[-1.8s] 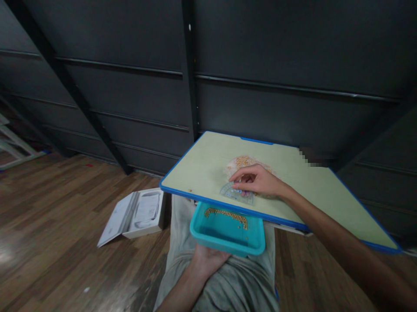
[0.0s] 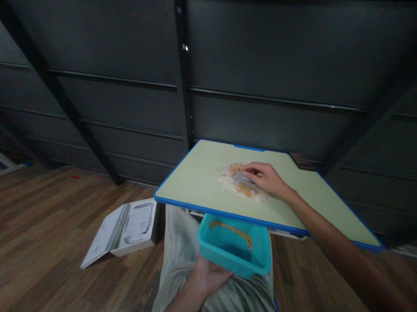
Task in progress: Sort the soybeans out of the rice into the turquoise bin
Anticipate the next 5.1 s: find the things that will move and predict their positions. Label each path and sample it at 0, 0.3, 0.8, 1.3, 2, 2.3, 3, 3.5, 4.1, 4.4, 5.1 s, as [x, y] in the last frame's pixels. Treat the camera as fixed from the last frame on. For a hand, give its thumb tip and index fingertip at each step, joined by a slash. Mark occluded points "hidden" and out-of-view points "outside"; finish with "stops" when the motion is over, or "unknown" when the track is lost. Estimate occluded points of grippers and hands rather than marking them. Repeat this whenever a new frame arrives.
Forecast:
turquoise plastic bin: [234, 244] [230, 242] [229, 243] [229, 243] [229, 243] [229, 243] [225, 240] stops
clear plastic protractor: [244, 179] [244, 185] [240, 188] [238, 190] [237, 195] [236, 198] [236, 201] [237, 202] [238, 204] [239, 205] [222, 194]
left hand: [222, 236]/[230, 237] [220, 236]/[228, 233] [220, 233]/[229, 221] [220, 233]/[229, 228] [218, 230]/[229, 232] [218, 228]/[230, 228] [218, 231]/[227, 219] [216, 229]/[226, 219] [218, 228]/[230, 218] [219, 227]/[231, 216] [209, 225]/[223, 221]
right hand: [242, 174]/[238, 174] [239, 177]/[235, 178] [236, 181]/[232, 181] [234, 184]/[230, 184] [233, 188]/[228, 188] [231, 192]/[226, 191] [230, 196]/[227, 195] [231, 197]/[228, 195] [230, 199]/[229, 198] [231, 202]/[229, 201] [215, 192]/[213, 192]

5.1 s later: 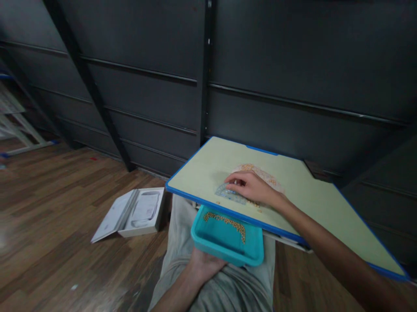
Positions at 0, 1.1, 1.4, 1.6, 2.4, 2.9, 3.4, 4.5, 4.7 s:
clear plastic protractor: [231, 192] [247, 207] [248, 200] [249, 203] [249, 190] [248, 193] [247, 197] [243, 204] [247, 194]
left hand: [214, 220]/[229, 219] [222, 223]/[235, 213] [223, 223]/[236, 214] [221, 225]/[235, 217] [219, 229]/[230, 219] [219, 227]/[231, 219] [219, 227]/[231, 217] [221, 226]/[234, 218] [218, 228]/[232, 220]
right hand: [225, 189]/[222, 189] [241, 200]/[239, 200] [242, 195]/[240, 196] [243, 196]/[240, 197] [246, 182]/[242, 182] [244, 185]/[239, 187] [243, 189]/[237, 190] [238, 196]/[235, 197] [243, 187]/[239, 187]

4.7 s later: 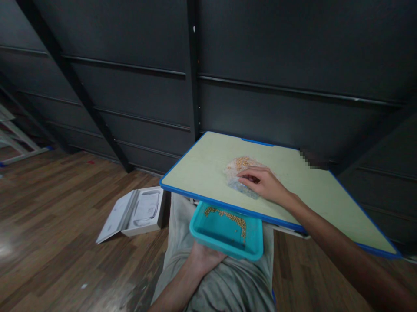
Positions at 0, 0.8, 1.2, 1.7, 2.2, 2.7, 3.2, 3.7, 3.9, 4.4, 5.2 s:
clear plastic protractor: [243, 187] [248, 178] [247, 183] [246, 186] [243, 189] [240, 194] [238, 199] [244, 182] [245, 178] [246, 182] [245, 184]
right hand: [238, 180]/[235, 181] [246, 172]/[241, 173] [244, 175]/[239, 176] [242, 177]/[238, 179] [239, 181]/[235, 182] [236, 186]/[231, 187] [232, 192]/[228, 192] [242, 176]/[237, 177] [244, 172]/[240, 173] [244, 174]/[239, 176] [242, 176]/[238, 177]

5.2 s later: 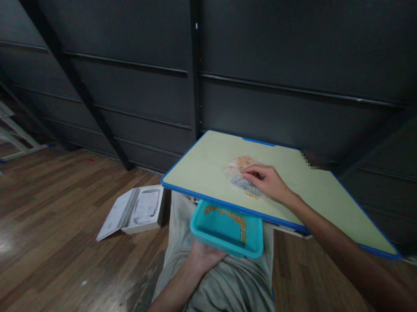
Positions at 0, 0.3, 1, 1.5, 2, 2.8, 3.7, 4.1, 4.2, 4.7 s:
clear plastic protractor: [246, 183] [246, 186] [244, 191] [244, 194] [244, 192] [245, 187] [278, 157] [276, 160] [270, 157] [242, 151]
left hand: [220, 223]/[230, 211] [219, 219]/[229, 211] [219, 220]/[230, 216] [221, 220]/[233, 212] [220, 220]/[231, 213] [220, 220]/[230, 215] [213, 221]/[220, 211] [212, 219]/[220, 210] stops
right hand: [243, 176]/[239, 177] [241, 177]/[238, 179] [239, 183]/[235, 185] [238, 186]/[234, 187] [239, 184]/[235, 186] [241, 180]/[237, 183] [275, 149]/[271, 149] [273, 153]/[270, 154] [268, 150]/[265, 152] [237, 148]/[239, 150]

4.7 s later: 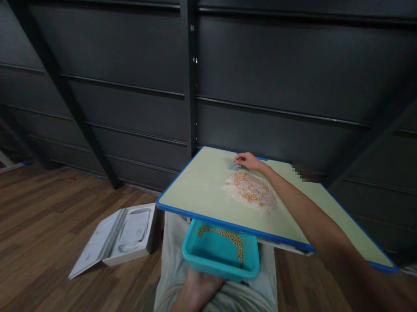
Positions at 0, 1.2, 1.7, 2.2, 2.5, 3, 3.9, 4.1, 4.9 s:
clear plastic protractor: [238, 166] [241, 174] [241, 179] [242, 182] [242, 183] [238, 189] [233, 197] [232, 199] [229, 203]
left hand: [212, 244]/[221, 227] [211, 243]/[220, 228] [213, 241]/[223, 229] [211, 238]/[224, 230] [209, 237]/[223, 233] [209, 235]/[225, 228] [211, 235]/[225, 230] [213, 239]/[224, 229] [214, 234]/[227, 225]
right hand: [233, 164]/[235, 165] [236, 169]/[235, 172] [238, 172]/[236, 175] [238, 176]/[235, 180] [241, 176]/[236, 179] [235, 183]/[231, 184] [229, 190]/[223, 191] [228, 193]/[222, 194] [223, 196]/[219, 197]

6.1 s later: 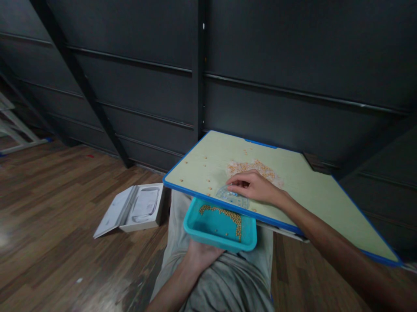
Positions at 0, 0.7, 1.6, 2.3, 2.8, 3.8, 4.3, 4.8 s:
turquoise plastic bin: [220, 224] [223, 227] [220, 224] [221, 224] [219, 222] [203, 220] [188, 213] [185, 210]
clear plastic protractor: [233, 197] [242, 201] [227, 192] [227, 187] [226, 191] [216, 186] [225, 162] [209, 155]
left hand: [212, 210]/[224, 207] [218, 215]/[232, 210] [210, 211]/[223, 209] [210, 212]/[225, 210] [209, 212]/[223, 206] [189, 211]/[210, 206] [177, 212]/[193, 203] [172, 208]/[188, 203]
right hand: [226, 189]/[224, 190] [233, 195]/[236, 193] [221, 186]/[218, 186] [222, 179]/[221, 181] [220, 183]/[219, 185] [211, 179]/[210, 181] [224, 156]/[222, 157] [207, 151]/[206, 152]

